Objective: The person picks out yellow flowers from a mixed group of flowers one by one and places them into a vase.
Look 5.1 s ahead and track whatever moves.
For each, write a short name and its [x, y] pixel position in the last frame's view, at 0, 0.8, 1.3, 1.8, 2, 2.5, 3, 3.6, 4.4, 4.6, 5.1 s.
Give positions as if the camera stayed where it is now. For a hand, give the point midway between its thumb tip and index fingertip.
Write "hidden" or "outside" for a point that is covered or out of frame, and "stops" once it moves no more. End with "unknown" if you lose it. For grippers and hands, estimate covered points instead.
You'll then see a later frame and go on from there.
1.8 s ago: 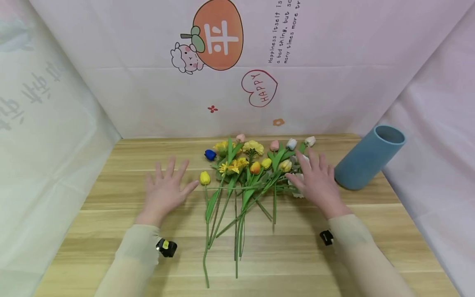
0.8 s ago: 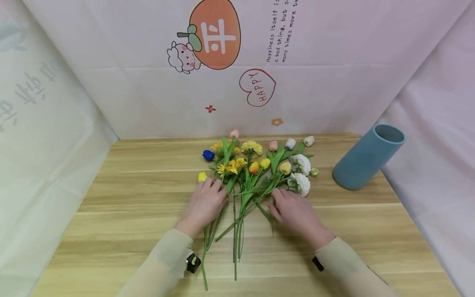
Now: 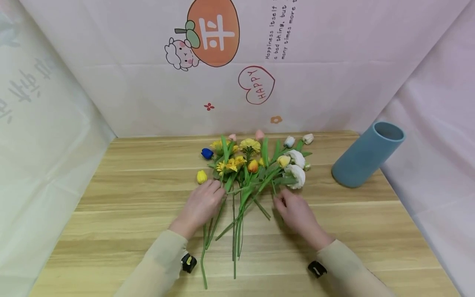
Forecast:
white flower sprig: [271, 179] [265, 167] [249, 153] [230, 140] [219, 137] [181, 131] [157, 145] [147, 168] [145, 171] stops
pink tulip: [267, 163] [266, 153] [272, 144] [268, 142] [265, 145] [282, 147] [296, 149] [310, 157] [303, 161] stops
pale yellow tulip: [259, 190] [259, 190] [259, 190] [259, 190] [259, 190] [259, 190] [259, 190] [259, 190] [259, 190] [259, 190] [290, 193]
left hand: [228, 195] [227, 191] [218, 184] [202, 181] [193, 180] [163, 180] [142, 193] [130, 208] [144, 200] [169, 195] [192, 203]
right hand: [281, 201] [281, 195] [285, 192] [289, 193] [292, 193] [300, 191] [312, 190] [326, 192] [328, 190] [314, 189] [292, 198]

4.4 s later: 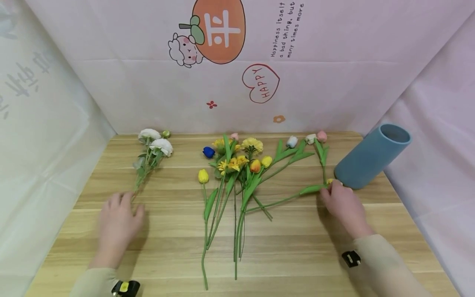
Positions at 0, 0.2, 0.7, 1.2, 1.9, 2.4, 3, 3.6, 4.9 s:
pale yellow tulip: [298, 195] [298, 195] [298, 195] [300, 193] [299, 176] [294, 155] [297, 153] [323, 135] [394, 110]
left hand: [144, 199] [170, 194] [193, 202] unknown
right hand: [331, 192] [317, 191] [295, 200] [298, 200] [301, 188] [305, 170] [322, 153] [352, 136] [397, 132]

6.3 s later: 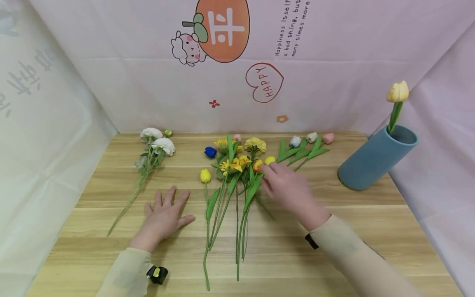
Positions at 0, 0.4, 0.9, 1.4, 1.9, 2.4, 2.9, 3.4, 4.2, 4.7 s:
pink tulip: [230, 153] [230, 153] [230, 157] [230, 158] [228, 153] [182, 151] [159, 164] [165, 170] [179, 174] [179, 174]
orange-yellow tulip: [246, 200] [246, 200] [246, 200] [246, 200] [246, 200] [246, 200] [246, 200] [246, 200] [252, 198] [262, 193]
right hand: [264, 173] [249, 190] [249, 204] [263, 197] [288, 185] [285, 189] [272, 202] [256, 217] [258, 213] [269, 204]

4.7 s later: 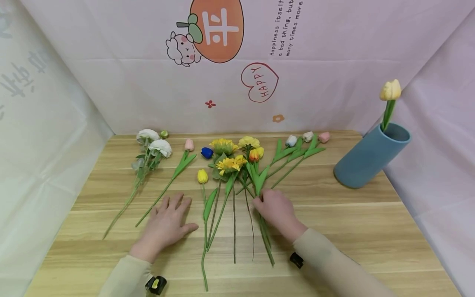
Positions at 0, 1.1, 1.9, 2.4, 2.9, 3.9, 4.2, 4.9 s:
orange-yellow tulip: [258, 192] [274, 158] [303, 128] [342, 114] [373, 113] [385, 116] stops
right hand: [266, 203] [290, 163] [328, 126] [361, 115] [387, 120] [377, 134] [331, 145] [275, 183]

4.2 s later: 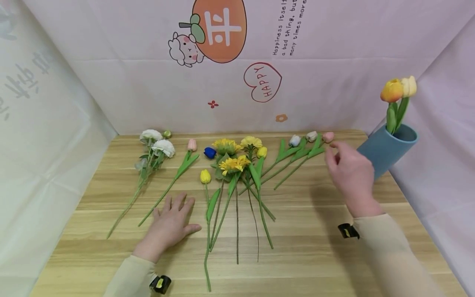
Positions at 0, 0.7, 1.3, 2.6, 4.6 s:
yellow tulip: [258, 186] [258, 186] [258, 185] [283, 166] [345, 113]
right hand: [335, 146] [278, 183] [266, 196] [291, 173] [369, 118]

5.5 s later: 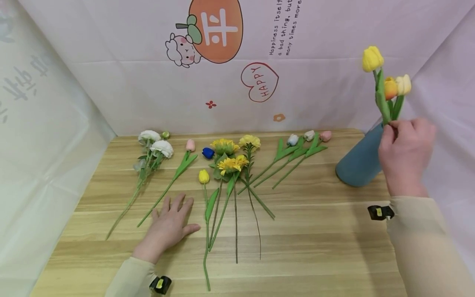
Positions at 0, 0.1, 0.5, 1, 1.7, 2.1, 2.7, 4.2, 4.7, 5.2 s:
yellow tulip: [384, 109] [385, 109] [390, 124] stops
yellow carnation: [249, 168] [249, 168] [249, 168] [249, 168] [249, 168] [249, 168] [249, 169] hidden [288, 139] [304, 121]
right hand: [397, 123] [399, 126] [405, 133] [350, 150] [269, 186] [257, 199] [260, 195] unknown

